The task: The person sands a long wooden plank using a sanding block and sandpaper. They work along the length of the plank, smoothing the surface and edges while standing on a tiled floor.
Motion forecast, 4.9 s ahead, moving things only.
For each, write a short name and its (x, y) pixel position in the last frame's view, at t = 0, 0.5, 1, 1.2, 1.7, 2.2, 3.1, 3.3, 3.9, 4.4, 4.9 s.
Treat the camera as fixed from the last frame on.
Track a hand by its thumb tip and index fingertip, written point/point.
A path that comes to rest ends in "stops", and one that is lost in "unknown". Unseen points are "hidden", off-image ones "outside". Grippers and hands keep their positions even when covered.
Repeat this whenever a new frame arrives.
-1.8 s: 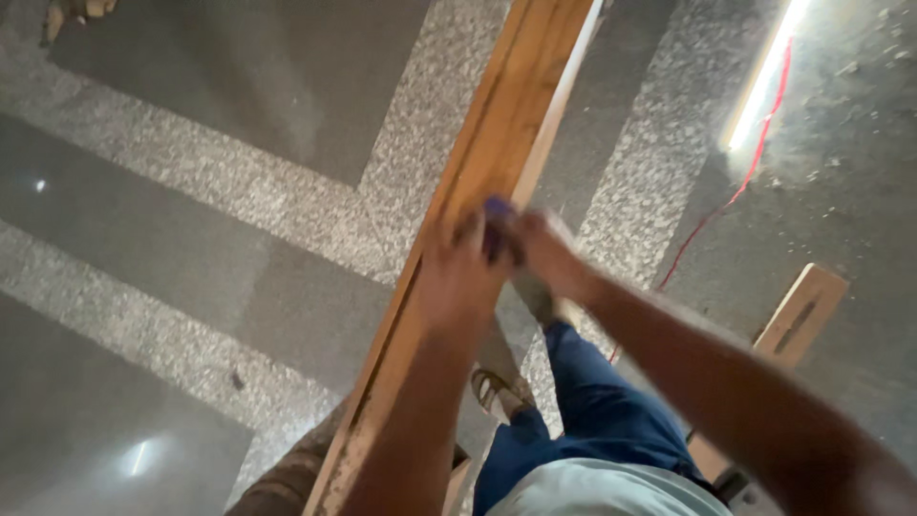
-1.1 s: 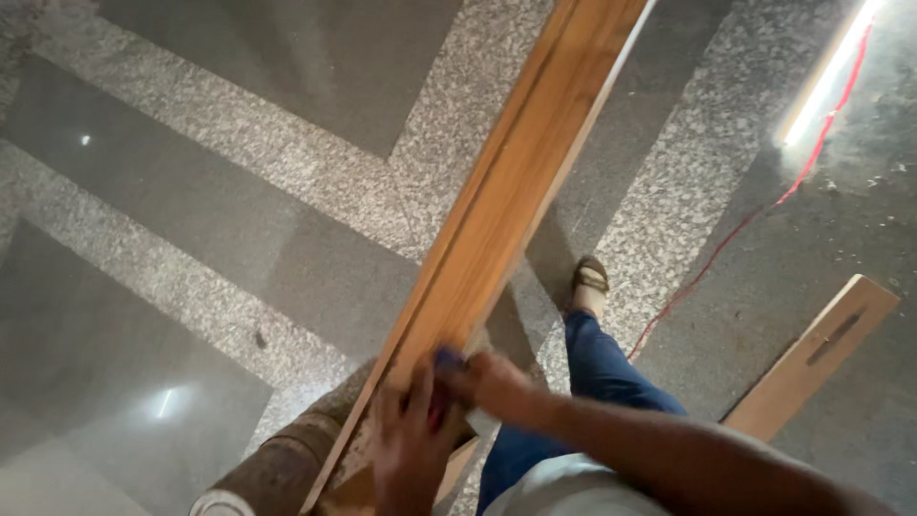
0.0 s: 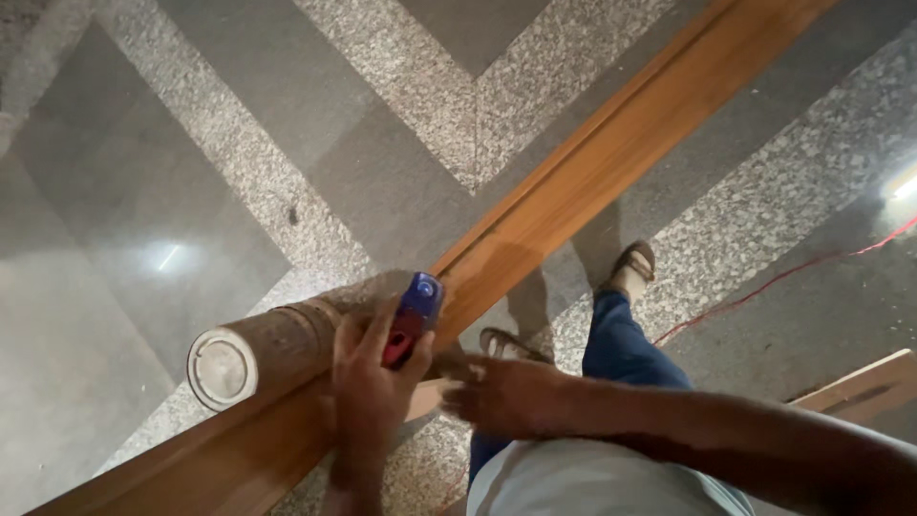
small blue and red hand plane: (410, 324) (453, 345) (484, 313) (456, 339) (468, 330) (560, 223) (424, 337) (429, 336) (445, 348) (505, 295) (488, 307)
left hand: (427, 343)/(394, 298) (452, 367)/(442, 331) (489, 342)/(469, 292) (467, 358)/(452, 307) (476, 350)/(462, 297) (559, 255)/(547, 199) (436, 362)/(410, 309) (437, 361)/(411, 315) (452, 371)/(435, 328) (503, 322)/(488, 274) (501, 325)/(481, 274)
right hand: (475, 425)/(449, 402) (456, 344)/(443, 354) (494, 307)/(483, 324) (466, 329)/(457, 341) (478, 318)/(474, 338) (594, 222)/(566, 243) (447, 427)/(435, 400) (469, 405)/(439, 358) (479, 373)/(484, 352) (514, 285)/(499, 297) (501, 293)/(488, 307)

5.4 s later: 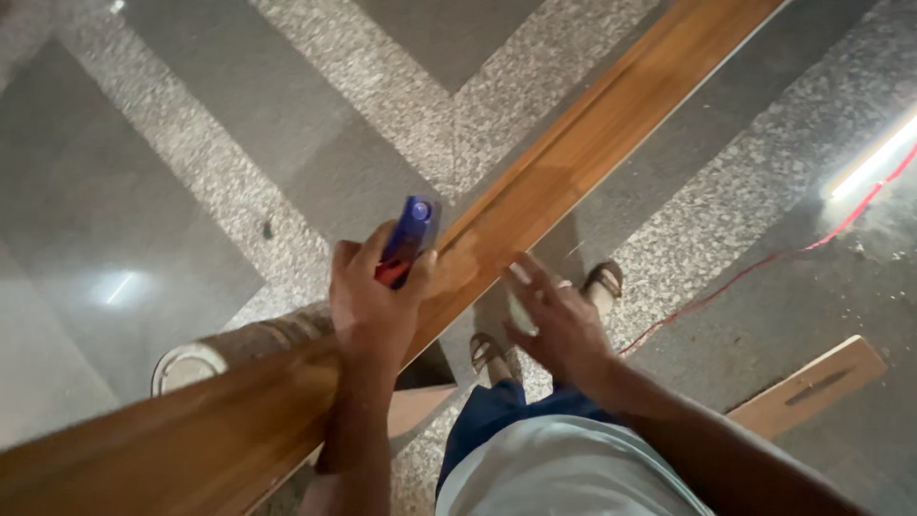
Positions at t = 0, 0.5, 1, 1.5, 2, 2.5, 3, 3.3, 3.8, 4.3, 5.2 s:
small blue and red hand plane: (405, 244) (400, 294) (435, 318) (456, 324) (551, 225) (587, 194) (533, 243) (588, 190) (488, 210) (474, 274) (610, 177)
left hand: (436, 260)/(398, 223) (428, 300)/(393, 266) (450, 336)/(420, 295) (467, 345)/(441, 301) (557, 252)/(541, 204) (595, 214)/(585, 162) (560, 255)/(543, 201) (603, 214)/(586, 157) (516, 227)/(487, 181) (488, 296)/(465, 245) (614, 204)/(604, 150)
right hand: (508, 325)/(508, 273) (465, 396)/(429, 348) (500, 337)/(501, 275) (480, 331)/(478, 323) (561, 220)/(542, 238) (605, 191)/(575, 206) (542, 242)/(535, 246) (604, 188)/(576, 203) (537, 240)/(533, 256) (544, 232)/(537, 244) (611, 177)/(588, 201)

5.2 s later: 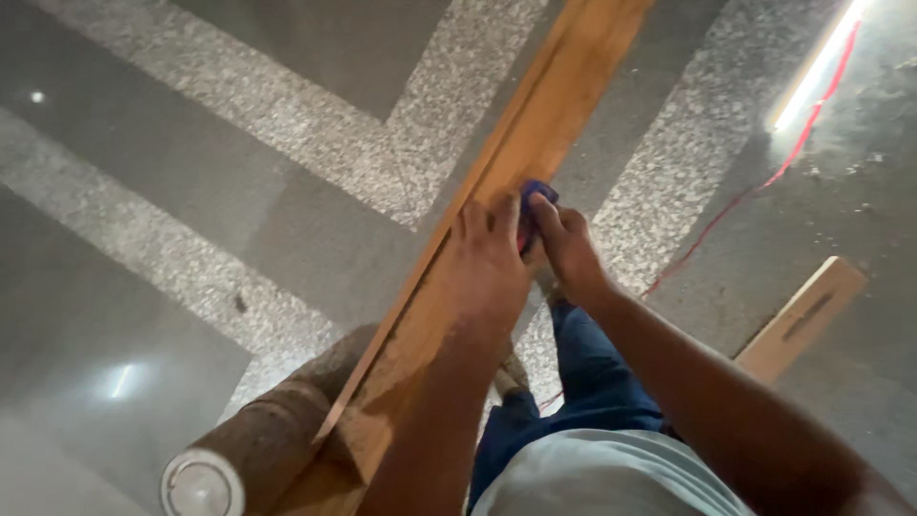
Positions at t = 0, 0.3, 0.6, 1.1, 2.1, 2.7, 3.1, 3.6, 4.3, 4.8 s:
small blue and red hand plane: (530, 216) (477, 305) (559, 158) (521, 245) (580, 114) (449, 325) (523, 235) (458, 343) (441, 221) (424, 343)
left hand: (537, 249)/(512, 201) (501, 314)/(467, 266) (568, 183)/(543, 138) (541, 263)/(506, 216) (593, 132)/(564, 82) (463, 348)/(432, 292) (531, 251)/(507, 202) (483, 351)/(450, 304) (471, 236)/(440, 202) (448, 359)/(412, 319)
right hand: (534, 211)/(519, 237) (489, 280)/(490, 291) (568, 145)/(548, 180) (537, 237)/(510, 250) (600, 93)/(574, 134) (495, 278)/(481, 283) (522, 220)/(508, 246) (468, 315)/(463, 330) (518, 241)/(510, 266) (505, 235)/(511, 256)

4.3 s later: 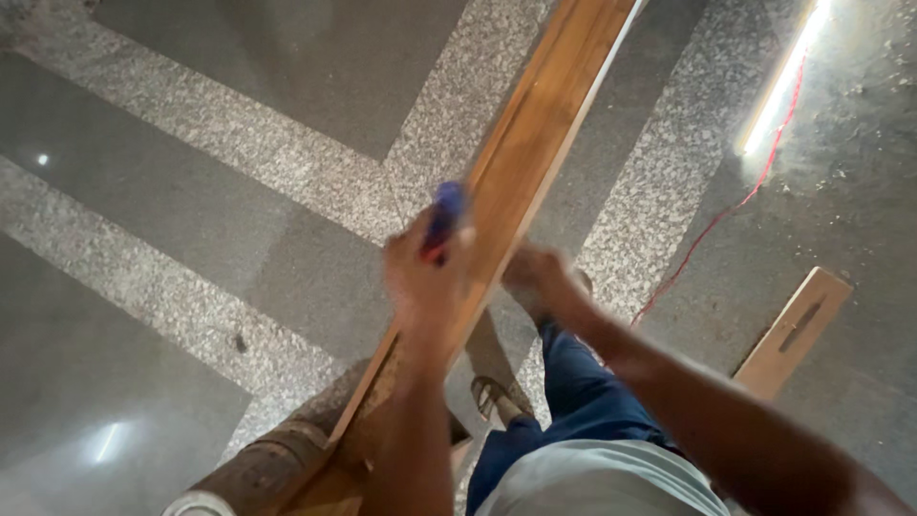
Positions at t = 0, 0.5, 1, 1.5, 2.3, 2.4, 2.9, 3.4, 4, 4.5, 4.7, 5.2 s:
small blue and red hand plane: (443, 225) (432, 339) (497, 279) (570, 138) (631, 22) (639, 2) (541, 195) (634, 9) (584, 111) (540, 199) (534, 219) (572, 125)
left hand: (470, 237)/(441, 209) (454, 353)/(420, 317) (517, 287)/(489, 244) (583, 159)/(555, 109) (643, 40)/outside (655, 21)/outside (565, 197)/(544, 140) (650, 29)/outside (592, 136)/(580, 70) (556, 213)/(541, 148) (553, 222)/(543, 150) (587, 147)/(573, 75)
right hand: (513, 249)/(507, 274) (501, 243)/(507, 264) (502, 264)/(498, 285) (572, 121)/(552, 157) outside/(615, 41) outside/(628, 17) (556, 169)/(537, 200) outside/(618, 39) (593, 89)/(574, 124) (543, 179)/(539, 176) (543, 193)/(548, 180) (577, 109)/(568, 122)

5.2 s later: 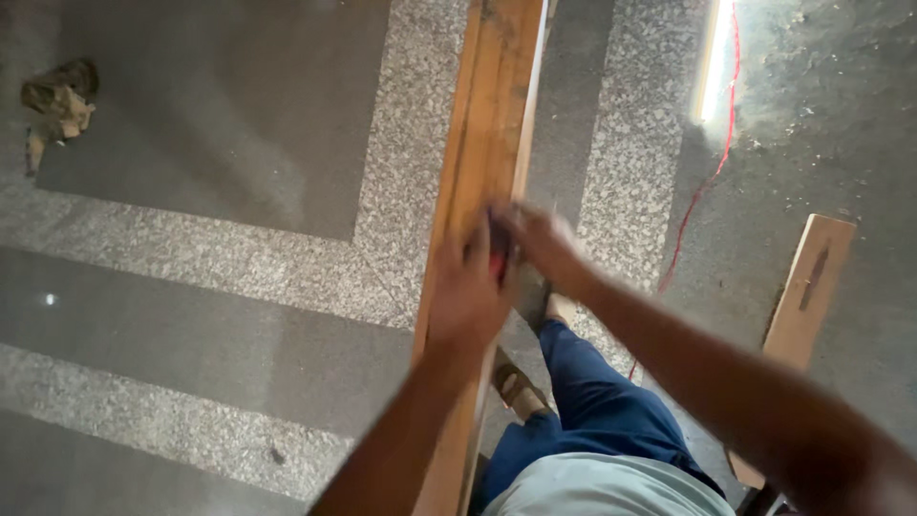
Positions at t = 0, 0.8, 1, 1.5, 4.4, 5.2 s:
small blue and red hand plane: (499, 245) (513, 198) (491, 329) (516, 165) (502, 247) (488, 345)
left hand: (518, 274)/(479, 213) (529, 220)/(489, 170) (518, 326)/(478, 269) (540, 181)/(492, 139) (524, 257)/(483, 208) (507, 340)/(476, 287)
right hand: (500, 221)/(497, 226) (512, 169)/(507, 199) (494, 288)/(491, 269) (509, 145)/(515, 186) (509, 235)/(501, 222) (489, 301)/(484, 303)

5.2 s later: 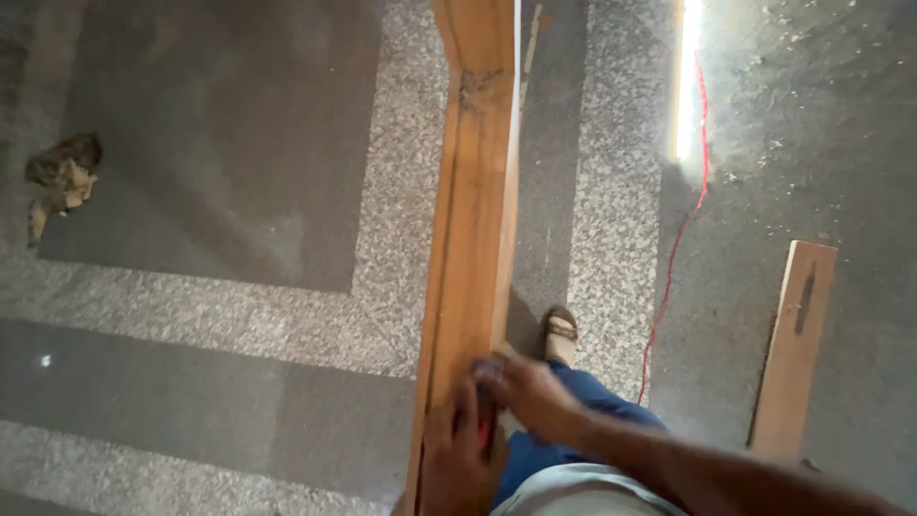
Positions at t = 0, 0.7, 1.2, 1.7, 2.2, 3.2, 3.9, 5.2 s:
small blue and red hand plane: (486, 407) (490, 360) (495, 173) (399, 398) (431, 491) outside (492, 307) (495, 196)
left hand: (503, 402)/(470, 353) (512, 349)/(475, 301) (508, 189)/(482, 149) (416, 417)/(395, 368) outside/(424, 463) outside (512, 334)/(491, 292) (523, 192)/(505, 156)
right hand: (484, 361)/(479, 364) (487, 322)/(493, 314) (514, 161)/(503, 178) (505, 459)/(468, 411) (505, 435)/(469, 408) outside (490, 308)/(494, 293) (501, 190)/(501, 202)

